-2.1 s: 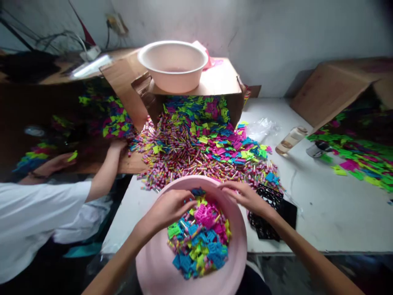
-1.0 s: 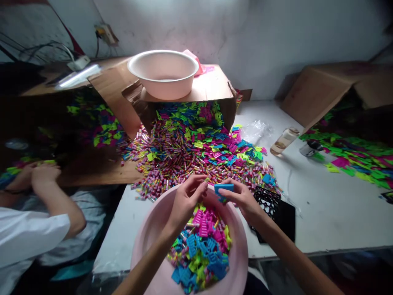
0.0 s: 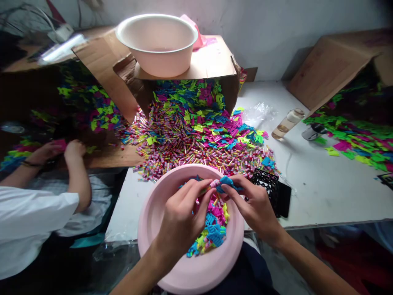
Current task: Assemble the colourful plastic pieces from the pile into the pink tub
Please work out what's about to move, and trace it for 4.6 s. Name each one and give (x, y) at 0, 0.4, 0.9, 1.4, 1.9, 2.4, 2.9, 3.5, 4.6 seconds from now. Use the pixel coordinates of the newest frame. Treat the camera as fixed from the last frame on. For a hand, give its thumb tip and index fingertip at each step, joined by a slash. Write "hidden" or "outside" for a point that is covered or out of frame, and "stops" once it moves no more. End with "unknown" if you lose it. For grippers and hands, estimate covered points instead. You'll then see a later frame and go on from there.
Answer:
blue plastic toy piece: (226, 184) (223, 194) hidden hidden hidden hidden hidden hidden hidden
blue plastic toy piece: hidden hidden hidden hidden (221, 155) (217, 177) (218, 179) (214, 198) (214, 198)
small pink and gold peg: (214, 184) (212, 192) hidden hidden hidden hidden hidden hidden hidden
small pink and gold peg: hidden hidden hidden hidden (204, 153) (201, 177) (206, 178) hidden hidden
left hand: (212, 192)/(217, 184) (211, 196)/(214, 195) (191, 166)/(191, 169) (207, 153)/(207, 149) (207, 152)/(208, 153) (203, 183)/(203, 177) (207, 182)/(207, 178) (191, 175)/(188, 180) (204, 157)/(203, 163)
right hand: (223, 189)/(221, 186) (224, 198)/(218, 195) (226, 159)/(220, 161) (229, 141)/(230, 142) (222, 159)/(222, 157) (216, 182)/(216, 178) (220, 184)/(216, 180) (221, 169)/(216, 171) (222, 160)/(222, 157)

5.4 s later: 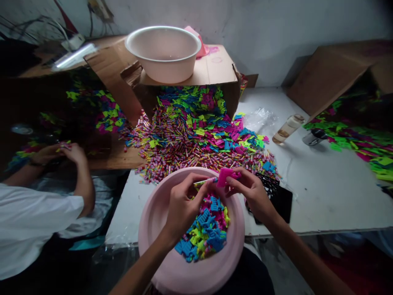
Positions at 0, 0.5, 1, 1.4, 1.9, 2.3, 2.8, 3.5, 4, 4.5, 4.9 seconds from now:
pink plastic toy piece: (226, 177) (223, 181) (224, 181) (225, 179) (223, 181) (215, 191) (191, 231) stops
green plastic toy piece: hidden hidden hidden hidden hidden hidden hidden (218, 156) (217, 168) (219, 177) (218, 176)
small pink and gold peg: (208, 181) (209, 182) (198, 173) (214, 177) (215, 180) (208, 190) hidden hidden hidden hidden hidden
small pink and gold peg: hidden hidden hidden hidden hidden hidden hidden (193, 147) (200, 161) (202, 169) (195, 174)
left hand: (211, 184)/(211, 182) (211, 185)/(211, 181) (201, 176)/(202, 173) (215, 183)/(216, 177) (213, 186)/(214, 180) (207, 192)/(208, 192) (210, 156)/(208, 152) (199, 149)/(197, 149) (204, 162)/(207, 162) (207, 173)/(205, 169) (203, 176)/(203, 172)
right hand: (227, 180)/(226, 176) (230, 179)/(224, 176) (226, 180)/(226, 174) (225, 181)/(225, 176) (225, 186)/(222, 180) (217, 192)/(212, 189) (227, 142)/(226, 140) (216, 161)/(219, 154) (217, 167)/(215, 168) (223, 168)/(215, 171) (220, 173)/(219, 172)

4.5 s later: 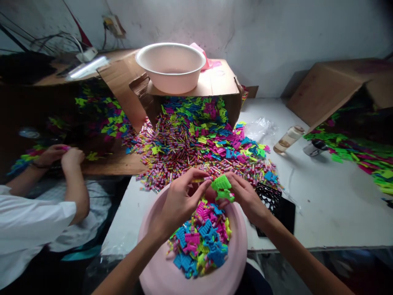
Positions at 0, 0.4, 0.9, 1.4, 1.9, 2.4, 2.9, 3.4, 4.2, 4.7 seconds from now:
green plastic toy piece: (222, 187) (221, 186) (222, 191) (221, 193) (209, 202) (188, 207) stops
blue plastic toy piece: hidden hidden hidden hidden hidden hidden (219, 182) (217, 192) (205, 216) (205, 216)
small pink and gold peg: (206, 179) (200, 184) (207, 188) (208, 191) (199, 197) hidden hidden hidden hidden hidden
small pink and gold peg: hidden hidden hidden hidden hidden (169, 202) (198, 183) (206, 192) hidden hidden
left hand: (211, 183)/(209, 179) (208, 185)/(207, 182) (212, 190)/(211, 190) (214, 192)/(212, 193) (202, 194)/(194, 194) (172, 201)/(170, 195) (200, 188)/(200, 182) (204, 201)/(209, 199) (201, 181)/(199, 185) (207, 170)/(208, 166)
right hand: (228, 179)/(219, 181) (224, 183)/(223, 182) (224, 195)/(220, 192) (224, 197)/(219, 192) (215, 199)/(211, 198) (227, 146)/(228, 142) (221, 180)/(218, 180) (219, 196)/(216, 197) (218, 183)/(214, 187) (220, 156)/(221, 151)

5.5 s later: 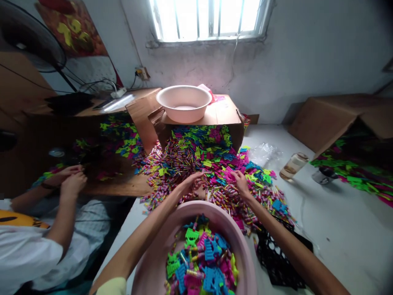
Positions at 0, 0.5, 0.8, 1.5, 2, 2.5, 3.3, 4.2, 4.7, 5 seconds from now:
pink plastic toy piece: (230, 175) (228, 184) (233, 179) (232, 208) (232, 215) (231, 217) (229, 227) hidden hidden hidden
small pink and gold peg: hidden (209, 175) (210, 178) (218, 205) (216, 209) (220, 213) (219, 224) hidden hidden hidden
handful of pink and gold pegs: hidden hidden hidden hidden hidden hidden hidden (218, 243) (206, 241) (200, 241)
right hand: (231, 171)/(230, 174) (226, 180)/(225, 179) (229, 178)/(230, 180) (233, 209)/(230, 208) (234, 215)/(230, 205) (232, 220)/(230, 215) (230, 230)/(226, 225) (227, 223)/(210, 217) (249, 175)/(249, 171) (244, 183)/(243, 183)

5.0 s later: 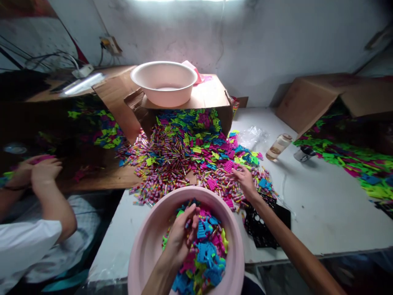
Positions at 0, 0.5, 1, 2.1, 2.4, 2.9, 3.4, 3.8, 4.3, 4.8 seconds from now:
pink plastic toy piece: (231, 167) (217, 208) (218, 206) (208, 220) hidden hidden hidden hidden hidden hidden
pink plastic toy piece: (212, 184) (212, 184) (212, 184) (212, 184) (213, 184) (220, 191) (221, 207) (218, 205) (217, 199) (217, 206)
handful of pink and gold pegs: (190, 225) (186, 199) (195, 214) (187, 217) (170, 211) (196, 200) (199, 209) (195, 212) (190, 206) (193, 212)
left hand: (196, 205)/(197, 215) (201, 195)/(194, 196) (207, 212)/(209, 205) (201, 219)/(197, 217) (172, 208)/(173, 207) (205, 197)/(207, 191) (212, 204)/(215, 201) (209, 204)/(213, 199) (204, 202)/(203, 198) (206, 209)/(206, 207)
right hand: (232, 168)/(231, 167) (218, 205)/(216, 208) (218, 210)/(216, 206) (211, 214)/(208, 217) (213, 184)/(213, 180) (220, 188)/(219, 189) (221, 204)/(220, 206) (223, 197)/(216, 200) (218, 202)/(218, 195) (217, 210)/(215, 207)

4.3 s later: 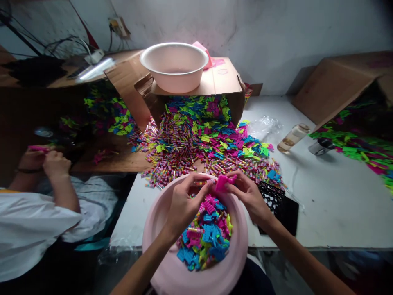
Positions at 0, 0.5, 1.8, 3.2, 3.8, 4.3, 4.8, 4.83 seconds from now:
black perforated plastic pieces: (271, 203) (271, 203) (255, 208) (126, 162) (129, 156) stops
pink plastic toy piece: (223, 184) (224, 190) (213, 202) hidden hidden hidden hidden hidden
pink plastic toy piece: hidden hidden hidden hidden (204, 168) (209, 163) (217, 171) (218, 171)
small pink and gold peg: hidden hidden hidden hidden hidden (182, 155) (197, 159) (197, 160)
left hand: (212, 185)/(211, 181) (213, 191)/(213, 189) (208, 208)/(208, 205) (129, 159)/(123, 158) (180, 158)/(178, 153) (185, 155)/(183, 152) (198, 158)/(199, 157) (198, 161)/(199, 160)
right hand: (225, 186)/(225, 180) (224, 193)/(222, 191) (253, 208)/(269, 200) unknown

